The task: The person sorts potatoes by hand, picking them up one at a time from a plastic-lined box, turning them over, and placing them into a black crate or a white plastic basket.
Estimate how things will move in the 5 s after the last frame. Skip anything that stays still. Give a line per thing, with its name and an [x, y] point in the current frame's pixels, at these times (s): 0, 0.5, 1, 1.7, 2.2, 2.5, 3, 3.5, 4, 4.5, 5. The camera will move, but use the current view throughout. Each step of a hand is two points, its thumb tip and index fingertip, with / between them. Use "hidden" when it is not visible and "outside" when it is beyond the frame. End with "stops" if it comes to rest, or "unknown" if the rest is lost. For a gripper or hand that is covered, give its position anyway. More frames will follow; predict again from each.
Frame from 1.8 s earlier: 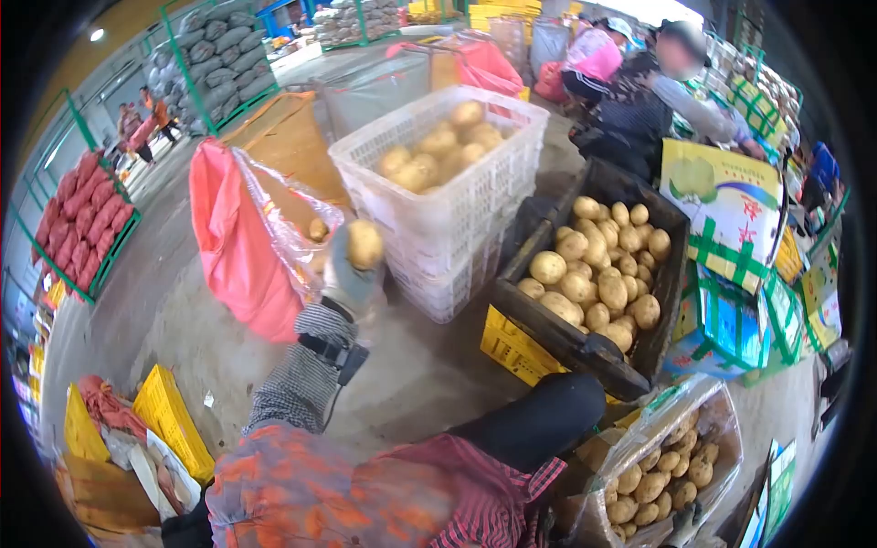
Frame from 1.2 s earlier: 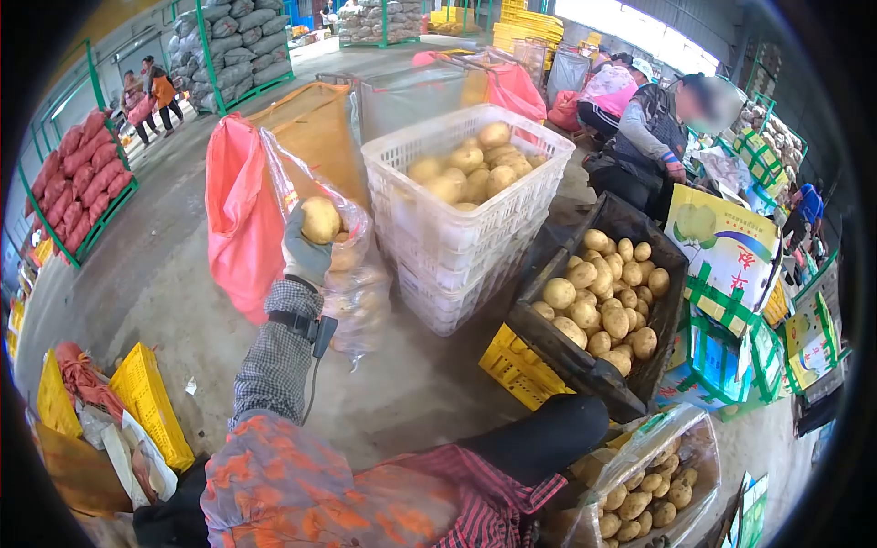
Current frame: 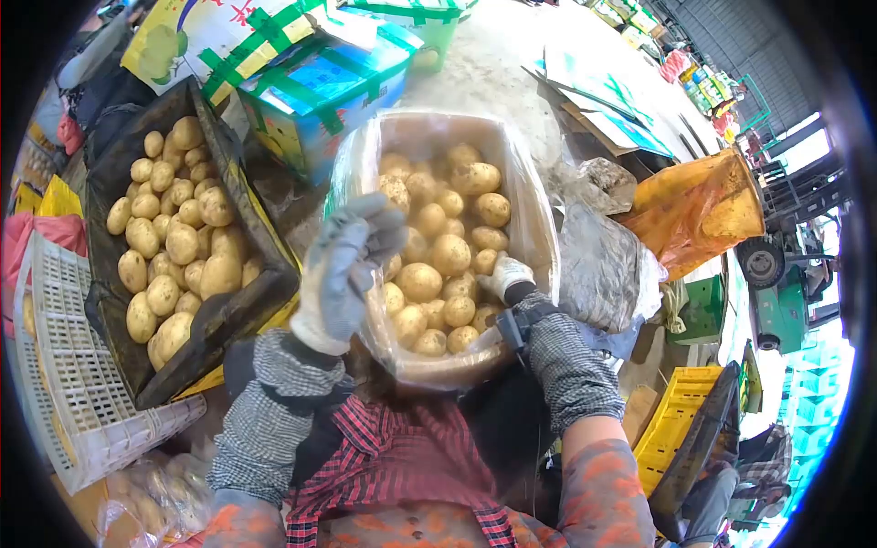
oval yellow potato: [488, 264] [449, 254] [433, 265] [427, 285] [418, 283] [423, 294] [340, 283] [241, 258] stops
round speckled potato: [451, 253] [451, 253] [451, 253] [451, 253] [451, 253] [451, 253] [451, 253] [451, 253] [445, 247] [422, 248] [430, 249]
left hand: [346, 227]/[372, 203] [440, 298]/[421, 224] [436, 299]/[424, 231] [449, 318]/[422, 238] [434, 313]/[412, 235] [441, 318]/[411, 238] [368, 306]/[327, 246] [239, 261]/[233, 235] [394, 237]/[393, 203] [448, 294]/[412, 209] [435, 289]/[426, 216]
right hand: [478, 277]/[501, 256] [465, 281]/[441, 230] [434, 282]/[429, 238] [412, 316]/[417, 249] [416, 288]/[409, 260] [431, 272]/[418, 269] [451, 248]/[424, 249] [516, 207]/[500, 198] [448, 268]/[454, 222] [438, 296]/[438, 209] [433, 278]/[441, 209]

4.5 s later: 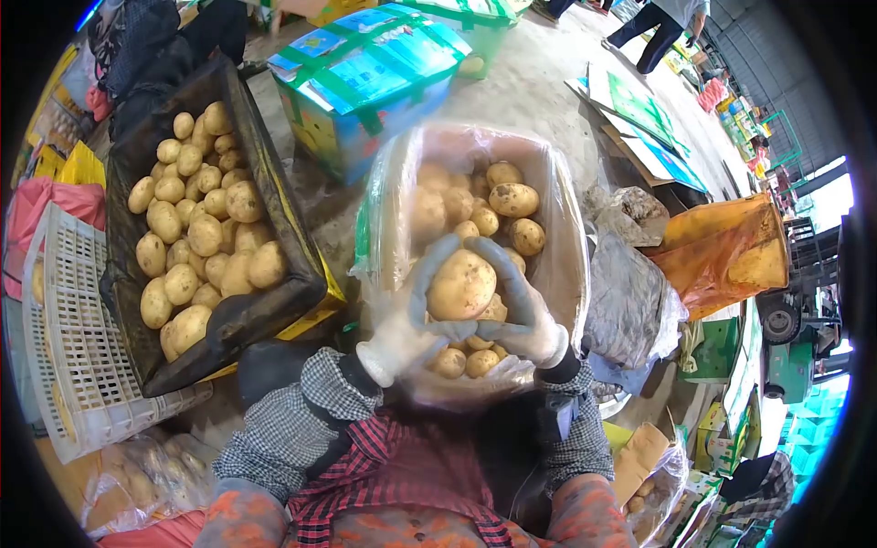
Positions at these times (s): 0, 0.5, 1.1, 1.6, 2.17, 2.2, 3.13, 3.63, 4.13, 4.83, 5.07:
round speckled potato: [462, 285] [472, 283] [470, 291] [445, 319] [130, 461] [128, 464] [136, 471] hidden hidden hidden hidden
left hand: [481, 334]/[455, 240] [467, 323]/[469, 250] [460, 331]/[463, 252] [445, 364]/[437, 255] [121, 483]/[112, 430] [119, 488]/[108, 436] [122, 494]/[119, 462] [56, 361]/[48, 352] [67, 330]/[56, 289] [333, 214]/[347, 192] [345, 219]/[359, 200]
right hand: [470, 333]/[482, 243] [467, 314]/[484, 242] [504, 276]/[480, 251] [527, 254]/[496, 247] [477, 285]/[477, 280] [474, 292]/[476, 287] [454, 342]/[460, 329] [455, 341]/[460, 335] [484, 275]/[494, 252] [419, 218]/[420, 187] [426, 226]/[437, 188]

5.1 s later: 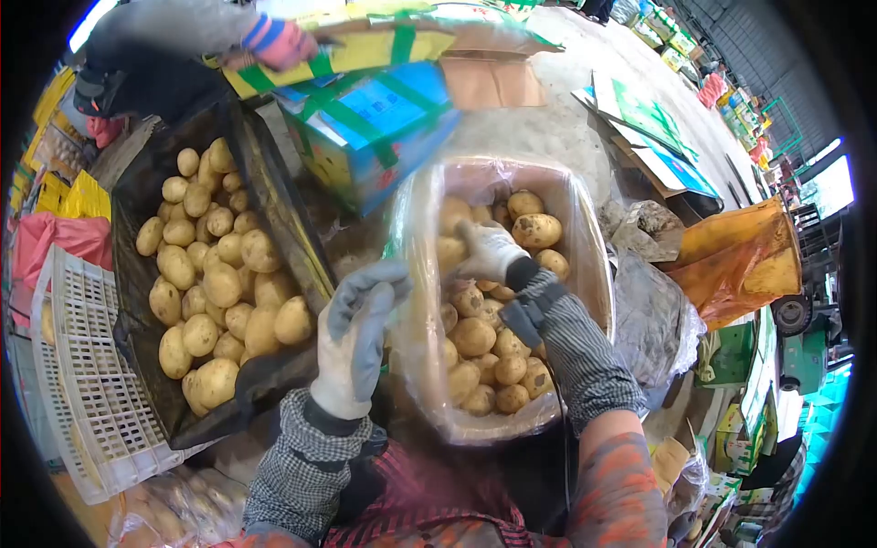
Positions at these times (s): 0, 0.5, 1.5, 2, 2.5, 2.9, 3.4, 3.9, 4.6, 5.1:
large potato with dark spots: [451, 253] [515, 340] [515, 344] [515, 345] [518, 342] [513, 328] [523, 337] [523, 341] [526, 341] [522, 353]
left hand: [384, 291]/[394, 265] [522, 362]/[496, 306] [505, 344]/[486, 298] [477, 324]/[485, 314] [476, 315]/[518, 315] [508, 346]/[502, 301] [518, 386]/[490, 300] [523, 391]/[489, 299] [520, 378]/[503, 303] [529, 409]/[501, 312]
right hand: [455, 270]/[462, 227] [525, 350]/[540, 306] [528, 368]/[547, 306] [527, 375]/[547, 302] [511, 386]/[562, 296] [546, 332]/[547, 288] [539, 377]/[562, 295] [571, 348]/[550, 303] [572, 339]/[558, 302] [571, 350]/[558, 304]

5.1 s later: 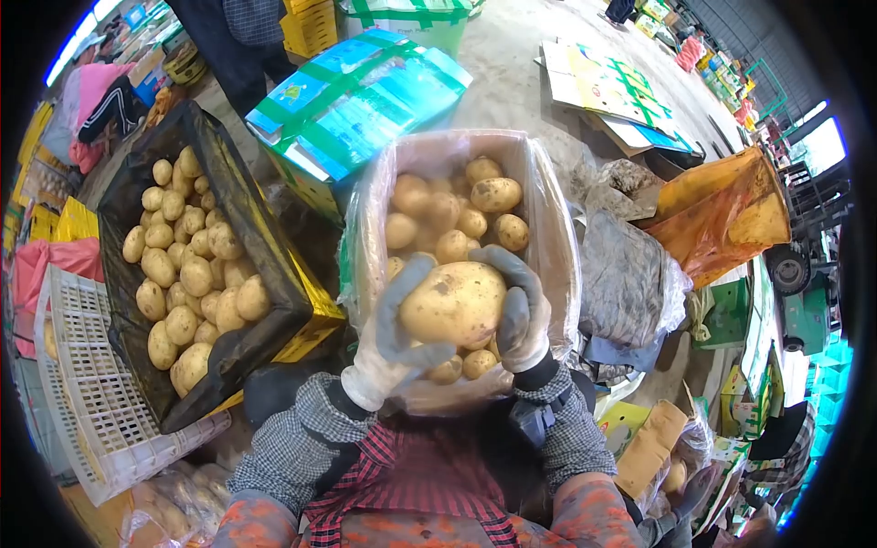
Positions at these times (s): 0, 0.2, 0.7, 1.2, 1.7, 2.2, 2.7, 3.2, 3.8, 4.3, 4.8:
large potato with dark spots: [452, 304] [450, 313] [336, 332] [200, 203] [193, 207] stops
large oblong tan potato: [496, 193] [496, 193] [496, 193] [496, 193] [489, 194] [462, 219] [466, 315] [463, 280] [462, 271] [447, 264] [462, 264]
left hand: [455, 358]/[422, 263] [457, 353]/[431, 271] [355, 399]/[327, 290] [200, 192]/[192, 180] [230, 247]/[239, 178] [454, 286]/[424, 232] [454, 334]/[458, 276] [474, 322]/[453, 243] [471, 318]/[443, 234] [438, 274]/[425, 230] [460, 320]/[414, 213]
right hand: [496, 295]/[485, 252] [498, 297]/[483, 265] [485, 267]/[491, 232] [506, 235]/[506, 209] [494, 212]/[496, 177] [451, 224]/[470, 189] [494, 257]/[480, 249] [475, 264]/[476, 222] [494, 249]/[482, 227] [457, 294]/[480, 216] [476, 317]/[491, 210]

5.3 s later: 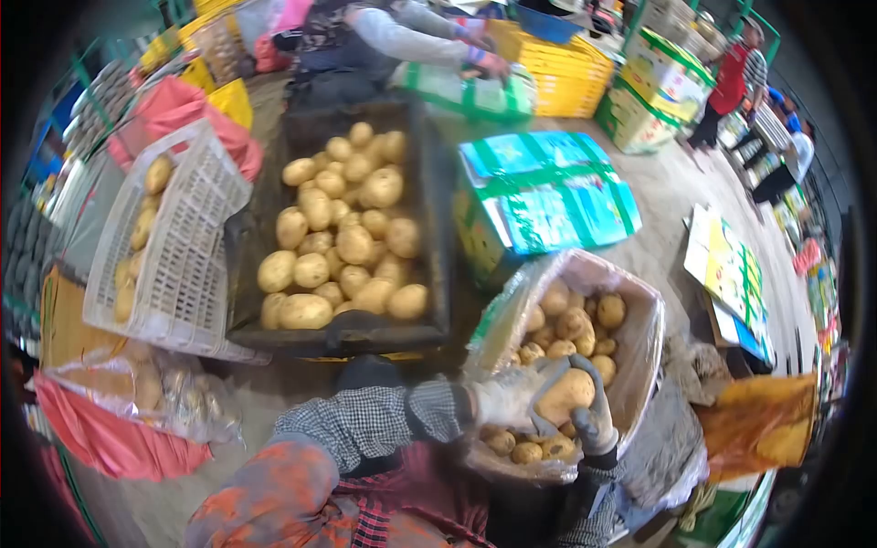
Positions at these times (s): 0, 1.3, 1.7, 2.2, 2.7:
large oblong tan potato: [565, 395] [307, 144] [335, 147] stops
round dirt-marked potato: [600, 369] [600, 369] [577, 387] [594, 375] [553, 379]
left hand: [550, 436]/[568, 359] [311, 164]/[311, 167] [427, 212]/[450, 188] [561, 394]/[568, 335] [557, 411]/[565, 339]
right hand: [576, 416]/[576, 361] [608, 378]/[608, 364] [589, 363]/[599, 343] [609, 386]/[612, 347] [576, 373]/[586, 347]

